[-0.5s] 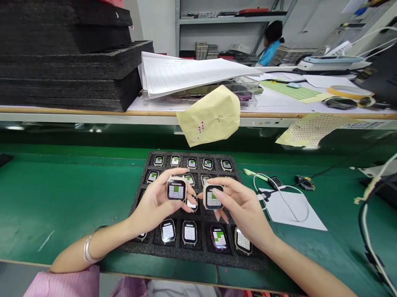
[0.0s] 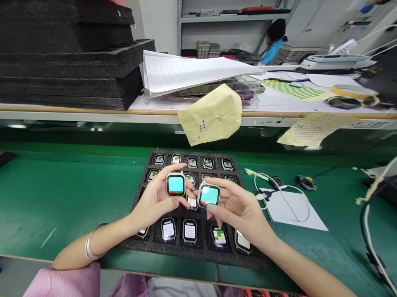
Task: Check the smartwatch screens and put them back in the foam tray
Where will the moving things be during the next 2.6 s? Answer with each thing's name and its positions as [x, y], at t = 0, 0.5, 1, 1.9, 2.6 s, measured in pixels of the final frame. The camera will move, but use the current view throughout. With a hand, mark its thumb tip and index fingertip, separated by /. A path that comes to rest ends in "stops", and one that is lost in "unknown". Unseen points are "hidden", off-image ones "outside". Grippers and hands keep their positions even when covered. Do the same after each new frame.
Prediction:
silver smartwatch: [176, 184] [171, 194] [168, 198] [167, 189] [167, 189]
silver smartwatch with red and green tiles: [143, 232] [143, 232] [143, 232] [141, 210] [84, 172]
silver smartwatch: [168, 229] [168, 229] [168, 229] [169, 210] hidden
left hand: [186, 198]/[186, 165] [182, 206]/[180, 174] [166, 208]/[172, 195] [142, 214]/[147, 206] [158, 186]/[162, 148]
right hand: [209, 206]/[205, 180] [210, 209]/[202, 189] [199, 257]/[193, 225] [171, 217]/[168, 203] unknown

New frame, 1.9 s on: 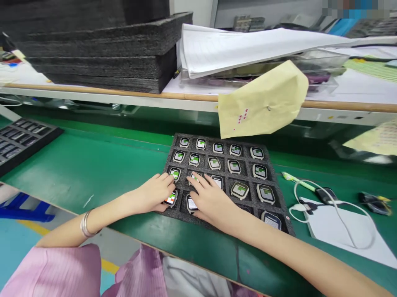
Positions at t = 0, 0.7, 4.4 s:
silver smartwatch with red and green tiles: [170, 197] [164, 149] [175, 163]
silver smartwatch: [193, 202] hidden [278, 185]
left hand: [164, 200]/[170, 194] [200, 178]/[203, 137] [172, 174]/[173, 126]

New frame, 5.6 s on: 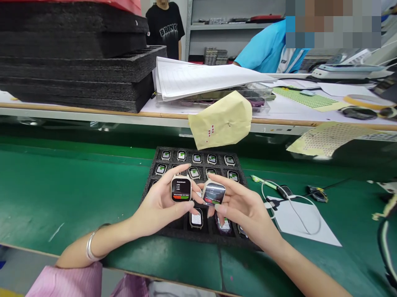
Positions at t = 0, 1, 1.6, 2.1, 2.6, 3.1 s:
silver smartwatch with red and green tiles: [181, 189] [177, 190] [155, 207] [149, 211] stops
silver smartwatch: [213, 194] [208, 202] [166, 212] [168, 214] [172, 216] [176, 219]
silver smartwatch: [196, 218] [196, 218] [194, 216] [194, 215] [197, 220] [198, 200]
purple smartwatch: [223, 223] hidden hidden hidden [222, 223] [225, 214]
left hand: [195, 201]/[192, 164] [187, 202]/[188, 166] [157, 216]/[160, 197] [186, 222]/[183, 206] [197, 229]/[193, 212] [201, 213]/[203, 194]
right hand: [214, 202]/[208, 175] [206, 216]/[200, 182] [179, 214]/[168, 202] unknown

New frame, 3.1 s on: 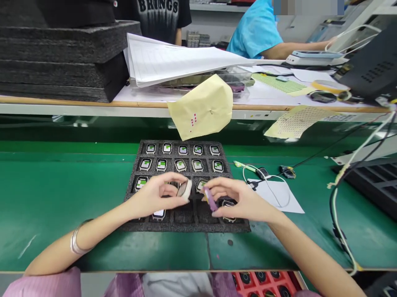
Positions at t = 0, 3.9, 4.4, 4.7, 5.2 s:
silver smartwatch: [184, 191] [115, 185] [176, 193] [171, 188] [169, 185]
purple smartwatch: [210, 200] [214, 178] [216, 180] [206, 183] [205, 186]
left hand: [187, 203]/[188, 183] [146, 189]/[143, 144] [182, 201]/[187, 163] [178, 183]/[185, 160] [183, 193]/[181, 156]
right hand: [212, 214]/[204, 189] [207, 183]/[208, 156] [208, 173]/[209, 163] [208, 181]/[204, 163] [210, 182]/[203, 165]

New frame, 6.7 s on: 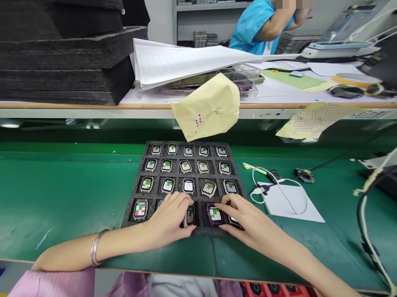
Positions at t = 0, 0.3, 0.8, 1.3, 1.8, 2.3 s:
silver smartwatch: [189, 186] [189, 186] [191, 186] [192, 173] [175, 173] [181, 183]
silver smartwatch: [235, 219] [237, 215] [244, 212] [237, 179] [215, 175] [220, 185]
left hand: [191, 224]/[196, 206] [188, 205]/[192, 192] [187, 193]/[190, 185] [197, 187]/[194, 163] [185, 188]/[183, 165] [185, 186]/[192, 170]
right hand: [227, 222]/[217, 211] [246, 221]/[236, 210] [236, 217]/[235, 204] [234, 177]/[215, 161] [209, 191]/[207, 162] [217, 175]/[211, 171]

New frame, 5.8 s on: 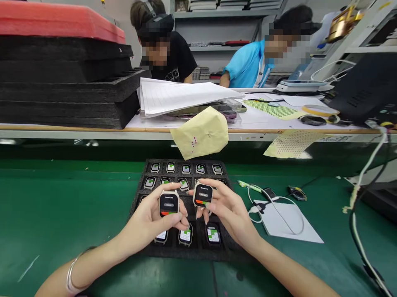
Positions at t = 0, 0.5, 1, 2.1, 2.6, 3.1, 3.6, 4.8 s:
silver smartwatch: [169, 204] [170, 202] [170, 205] [170, 207] [172, 209] [189, 203] [185, 206] hidden
silver smartwatch: [203, 195] [204, 199] [202, 201] [199, 207] [210, 213] [229, 233] [235, 239] hidden
left hand: [183, 214]/[183, 186] [177, 212]/[180, 182] [176, 202]/[183, 185] [180, 211]/[184, 186] [186, 225]/[185, 186] [191, 213]/[195, 197] [182, 220]/[185, 195] outside
right hand: [205, 201]/[200, 180] [205, 200]/[200, 187] [203, 203]/[197, 186] [200, 217]/[194, 193] [208, 227]/[203, 196] [232, 241]/[225, 223] [246, 215]/[238, 201] outside/[212, 284]

